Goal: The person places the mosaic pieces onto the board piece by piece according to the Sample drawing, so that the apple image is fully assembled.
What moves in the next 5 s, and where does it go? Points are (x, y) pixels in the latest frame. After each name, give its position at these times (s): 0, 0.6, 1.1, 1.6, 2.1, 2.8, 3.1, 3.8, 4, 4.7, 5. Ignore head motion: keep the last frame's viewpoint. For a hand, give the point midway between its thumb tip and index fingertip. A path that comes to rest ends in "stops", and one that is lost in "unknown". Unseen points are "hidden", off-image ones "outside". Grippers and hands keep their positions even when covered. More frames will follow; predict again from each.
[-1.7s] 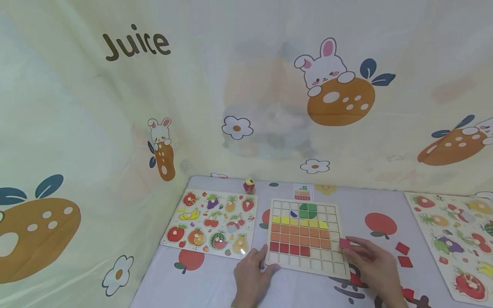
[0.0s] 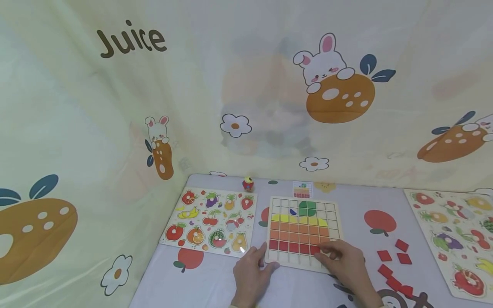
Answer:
red square mosaic tile: (384, 255) (384, 256) (384, 256) (383, 252) (361, 243) (332, 250) (328, 251) stops
right hand: (323, 247) (373, 242) (387, 257) (388, 245) (367, 238) (335, 246) (332, 248) (333, 248) (333, 249) (356, 249) (372, 265)

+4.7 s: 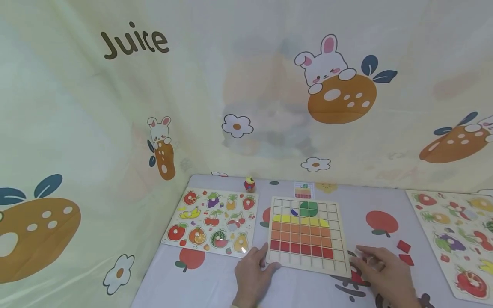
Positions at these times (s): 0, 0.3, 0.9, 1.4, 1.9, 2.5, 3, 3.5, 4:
red quarter-circle mosaic tile: (356, 278) (356, 278) (356, 270) (357, 260) (357, 260) (351, 254) (318, 248) (287, 249) (278, 253)
right hand: (358, 250) (373, 266) (356, 267) (360, 260) (360, 264) (352, 247) (322, 243) (292, 248) (283, 252)

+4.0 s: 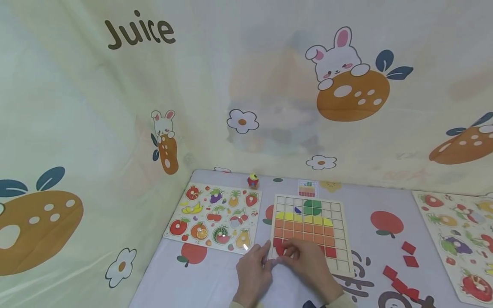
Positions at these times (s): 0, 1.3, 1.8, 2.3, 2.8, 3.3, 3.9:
red square mosaic tile: (391, 273) (391, 273) (391, 273) (390, 272) (390, 272) (375, 257) (328, 243)
right hand: (286, 250) (284, 249) (330, 244) (393, 273) (393, 272) (376, 248) (332, 240)

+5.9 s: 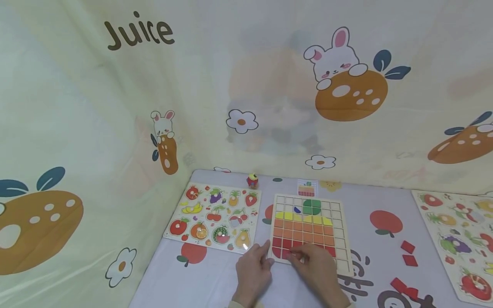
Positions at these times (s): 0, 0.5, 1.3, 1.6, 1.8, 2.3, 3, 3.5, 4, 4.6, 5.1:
red square mosaic tile: (398, 285) (400, 282) (402, 279) (397, 275) (396, 269) (376, 250) (339, 242) (309, 247) (298, 253) stops
right hand: (296, 250) (353, 255) (393, 274) (391, 268) (395, 260) (381, 244) (342, 236) (314, 244) (303, 251) stops

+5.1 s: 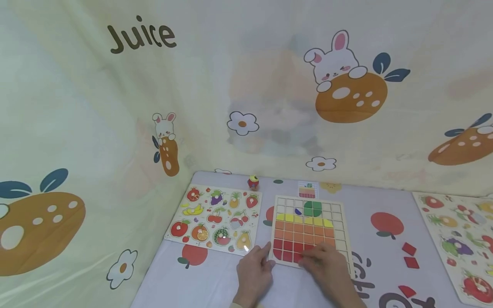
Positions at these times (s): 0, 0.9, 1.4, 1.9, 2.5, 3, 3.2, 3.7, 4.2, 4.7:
red square mosaic tile: (409, 249) (402, 250) (398, 249) (373, 240) (326, 249) (313, 256) (312, 258) stops
right hand: (307, 253) (411, 257) (404, 249) (381, 237) (331, 245) (321, 253) (319, 257) stops

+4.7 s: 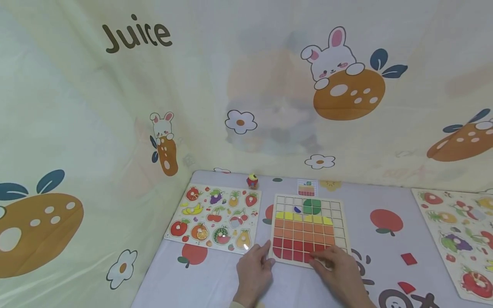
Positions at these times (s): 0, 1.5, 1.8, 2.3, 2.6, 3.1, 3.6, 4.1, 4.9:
red square mosaic tile: (408, 258) (406, 258) (403, 255) (373, 242) (349, 242) (331, 248) (323, 257) (320, 259) (319, 259)
right hand: (316, 256) (410, 261) (407, 252) (381, 238) (356, 239) (335, 243) (327, 252) stops

